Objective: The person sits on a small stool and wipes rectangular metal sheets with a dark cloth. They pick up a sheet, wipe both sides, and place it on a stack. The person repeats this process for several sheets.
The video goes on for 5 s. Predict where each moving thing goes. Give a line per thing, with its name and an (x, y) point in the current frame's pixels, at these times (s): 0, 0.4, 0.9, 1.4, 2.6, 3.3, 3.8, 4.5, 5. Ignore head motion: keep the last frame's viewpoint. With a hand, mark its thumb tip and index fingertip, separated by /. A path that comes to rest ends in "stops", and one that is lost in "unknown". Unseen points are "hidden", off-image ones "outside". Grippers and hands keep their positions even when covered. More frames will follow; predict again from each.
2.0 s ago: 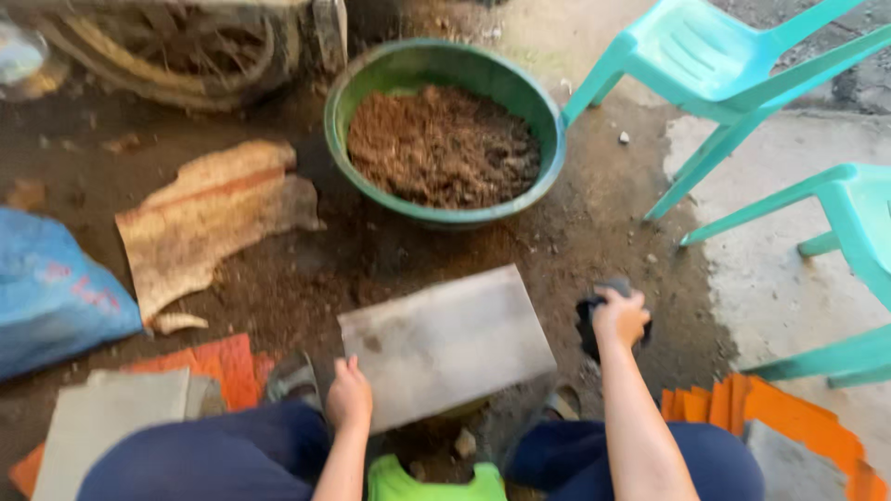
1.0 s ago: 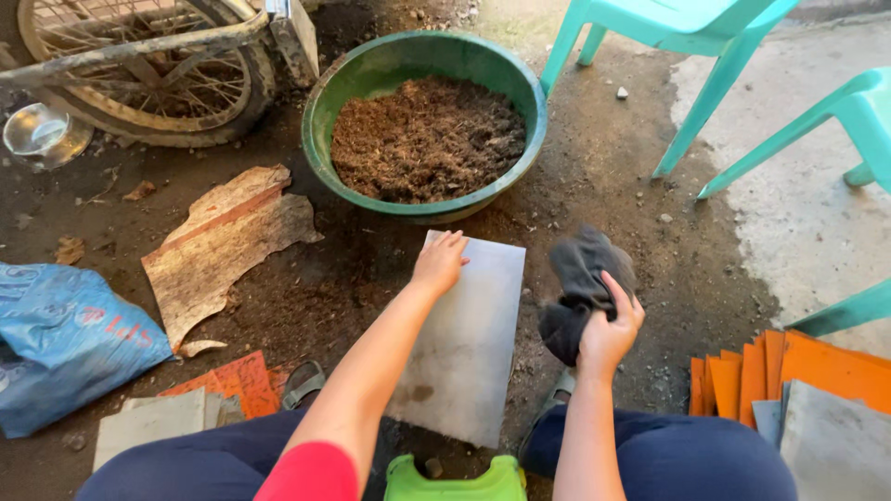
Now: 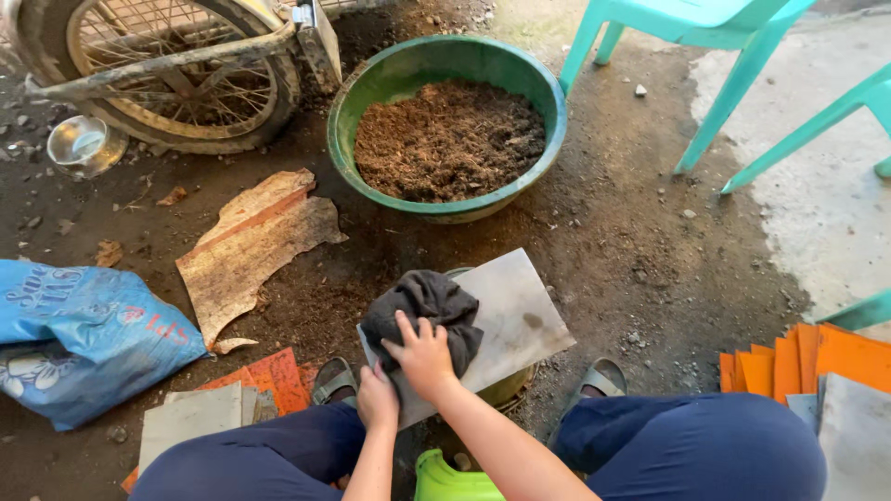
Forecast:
rectangular gray metal sheet: (473, 331) (466, 336) (482, 331) (464, 336) (463, 302) (459, 301) (462, 296) (514, 225) (501, 246)
dark wiping cloth: (420, 316) (614, 269) (413, 340) (651, 284) (609, 216) (495, 236) (558, 268) (733, 90) (599, 152)
left hand: (381, 349)/(379, 366) (385, 351)/(382, 370) (380, 360)/(378, 369) (381, 350)/(378, 365) (379, 269)/(377, 263) (375, 301)/(369, 295) (369, 299)/(361, 295) (423, 277)/(429, 279) (511, 208)/(495, 150)
right hand: (403, 345)/(388, 334) (602, 262)/(599, 254) (410, 377)/(393, 367) (644, 277)/(631, 255) (637, 208)/(624, 174) (513, 266)/(494, 254) (579, 267)/(567, 235) (608, 145)/(600, 140) (550, 157)/(542, 149)

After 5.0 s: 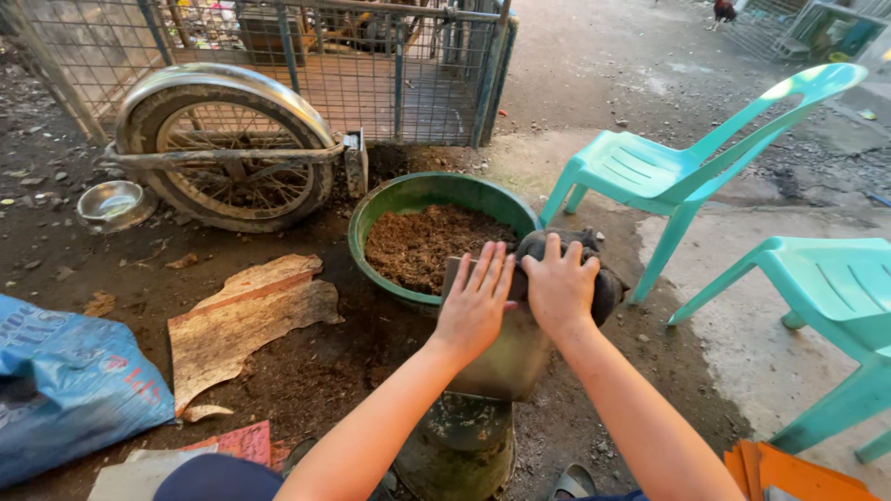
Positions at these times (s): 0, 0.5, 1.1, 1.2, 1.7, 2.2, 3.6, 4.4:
rectangular gray metal sheet: (497, 334) (497, 334) (498, 343) (494, 343) (467, 352) (439, 350) (473, 418) (482, 418)
dark wiping cloth: (574, 273) (594, 314) (515, 440) (520, 441) (548, 379) (539, 429) (429, 411) (398, 360)
left hand: (508, 303)/(502, 258) (504, 281)/(494, 274) (529, 315)/(520, 295) (552, 325)/(546, 304) (384, 311)/(380, 307) (345, 340)/(342, 338) (397, 456)/(402, 457) (393, 416)/(391, 418)
right hand: (538, 271)/(532, 265) (613, 303)/(607, 278) (518, 437)/(519, 413) (521, 431)/(521, 408) (562, 368)/(562, 353) (553, 410)/(552, 392) (442, 430)/(422, 417) (427, 353)/(417, 333)

